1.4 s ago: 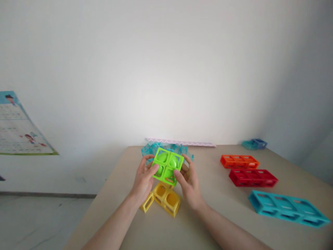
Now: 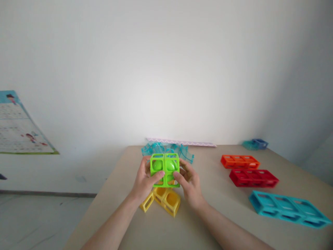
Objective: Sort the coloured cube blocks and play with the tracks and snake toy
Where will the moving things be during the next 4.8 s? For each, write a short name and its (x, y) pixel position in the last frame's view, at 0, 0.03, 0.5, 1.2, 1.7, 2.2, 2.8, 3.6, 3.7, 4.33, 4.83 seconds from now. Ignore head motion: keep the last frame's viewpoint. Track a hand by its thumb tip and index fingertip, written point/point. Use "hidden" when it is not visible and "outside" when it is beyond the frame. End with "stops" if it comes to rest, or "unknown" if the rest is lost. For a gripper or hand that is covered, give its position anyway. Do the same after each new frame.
left hand: (164, 171)/(155, 161) (164, 172)/(155, 161) (158, 167)/(149, 158) (166, 174)/(154, 162) (155, 163)/(151, 160) (155, 162)/(151, 164) (167, 176)/(163, 159) (159, 168)/(155, 153) (160, 168)/(155, 153) (167, 173)/(156, 153) (168, 180)/(160, 156)
right hand: (174, 172)/(175, 160) (174, 172)/(175, 160) (170, 177)/(171, 163) (173, 170)/(174, 161) (166, 178)/(171, 163) (172, 171)/(176, 157) (175, 168)/(177, 158) (174, 173)/(176, 157) (174, 173)/(175, 156) (174, 171)/(175, 155) (174, 171)/(178, 154)

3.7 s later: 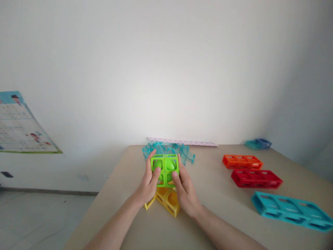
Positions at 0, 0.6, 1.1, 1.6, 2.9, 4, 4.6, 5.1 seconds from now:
green cube blocks: (165, 171) (165, 173) (168, 175) (206, 145) (242, 147) stops
left hand: (161, 168)/(155, 153) (167, 173)/(157, 152) (168, 180)/(160, 156) (168, 176)/(158, 151) (165, 170)/(161, 157) (164, 170)/(161, 157) (165, 171)/(162, 158) (152, 161)/(153, 159)
right hand: (174, 173)/(176, 156) (175, 171)/(176, 155) (175, 171)/(179, 153) (217, 145)/(211, 134) (237, 169)/(233, 161) (247, 186)/(240, 169) (246, 185)/(242, 169) (224, 191)/(222, 181)

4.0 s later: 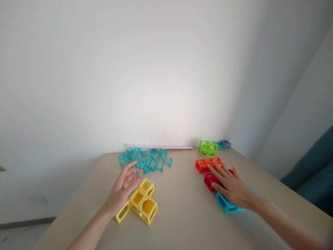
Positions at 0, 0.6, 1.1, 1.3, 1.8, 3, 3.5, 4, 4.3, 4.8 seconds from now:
yellow cube blocks: (140, 201) (140, 201) (140, 201) (140, 201) (136, 191) stops
left hand: (138, 177)/(136, 163) (139, 178)/(137, 164) (126, 168)/(127, 166) (132, 175)/(132, 178) (139, 183)/(142, 183) (138, 177)/(143, 175) (143, 181)/(143, 183) (145, 185)/(147, 177) (145, 187)/(147, 178) (144, 181)/(146, 177)
right hand: (213, 182)/(208, 168) (212, 182)/(209, 168) (192, 189)/(192, 180) (151, 218)/(156, 202) (155, 200)/(153, 186) (156, 182)/(158, 172) (155, 184)/(157, 172) (156, 179)/(155, 172) (159, 173)/(153, 182) (150, 189)/(150, 177)

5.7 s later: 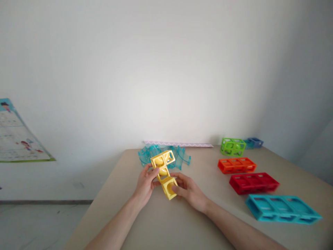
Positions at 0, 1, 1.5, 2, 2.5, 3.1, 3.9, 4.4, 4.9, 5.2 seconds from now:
yellow cube blocks: (164, 172) (170, 181) (170, 178) (169, 180) (170, 183) (165, 186) (160, 186) (162, 180) (166, 184) (163, 178)
left hand: (159, 169)/(157, 167) (160, 170)/(163, 171) (160, 171)/(165, 171) (160, 168)/(164, 169) (147, 163)/(149, 162) (164, 177)/(163, 176) (161, 176)/(165, 180) (161, 178)/(158, 168) (165, 181)/(162, 168) (162, 174)/(159, 166)
right hand: (171, 187)/(168, 177) (179, 209)/(164, 185) (179, 195)/(174, 189) (178, 198)/(175, 192) (182, 197)/(179, 193) (185, 193)/(177, 189) (181, 184)/(164, 180) (180, 190)/(175, 169) (174, 193)/(172, 189) (172, 191)/(170, 182)

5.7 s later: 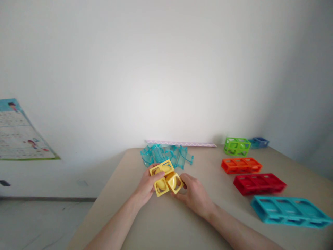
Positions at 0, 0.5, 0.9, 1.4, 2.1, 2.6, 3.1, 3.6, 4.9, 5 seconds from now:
yellow cube blocks: (165, 178) (166, 179) (173, 176) (170, 183) (171, 184) (170, 185) (173, 182) (184, 184) (212, 148) (212, 148)
left hand: (165, 172)/(161, 167) (165, 175)/(162, 166) (167, 180)/(162, 166) (171, 190)/(168, 172) (171, 188)/(168, 171) (172, 186)/(167, 170) (174, 190)/(169, 169) (176, 199)/(176, 174) (155, 166)/(156, 166) (151, 164)/(152, 164)
right hand: (176, 191)/(181, 188) (173, 188)/(183, 192) (184, 176)/(181, 173) (176, 188)/(175, 173) (176, 185)/(174, 175) (175, 186)/(174, 176) (181, 182)/(180, 166) (186, 178)/(180, 165) (183, 169)/(179, 161) (183, 168)/(180, 162)

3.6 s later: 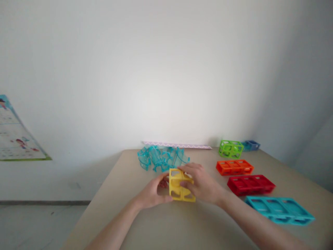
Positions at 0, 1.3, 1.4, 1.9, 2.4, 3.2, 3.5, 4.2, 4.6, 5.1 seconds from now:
yellow cube blocks: (181, 185) (208, 150) stops
clear teal straight track tube: hidden hidden hidden (170, 160) (171, 154) (158, 176) (154, 182) (160, 184) (162, 190) (164, 195)
clear teal straight track tube: hidden hidden hidden (176, 159) (176, 154) (168, 176) (165, 185) (172, 185) (170, 190) (171, 194)
left hand: (172, 200)/(172, 175) (152, 167)/(153, 167) (148, 165)/(149, 165) (160, 176)/(162, 169) (160, 174)/(161, 167) (163, 175)/(164, 172) (161, 179)/(162, 179) (161, 176)/(158, 162) (168, 183)/(166, 165) (163, 175)/(164, 169)
right hand: (183, 179)/(177, 167) (179, 170)/(176, 163) (180, 169)/(177, 163) (180, 168)/(179, 166) (184, 160)/(184, 160) (170, 172)/(171, 171) (165, 180)/(164, 184) (167, 175)/(173, 184) (166, 178)/(169, 189) (166, 177)/(168, 192)

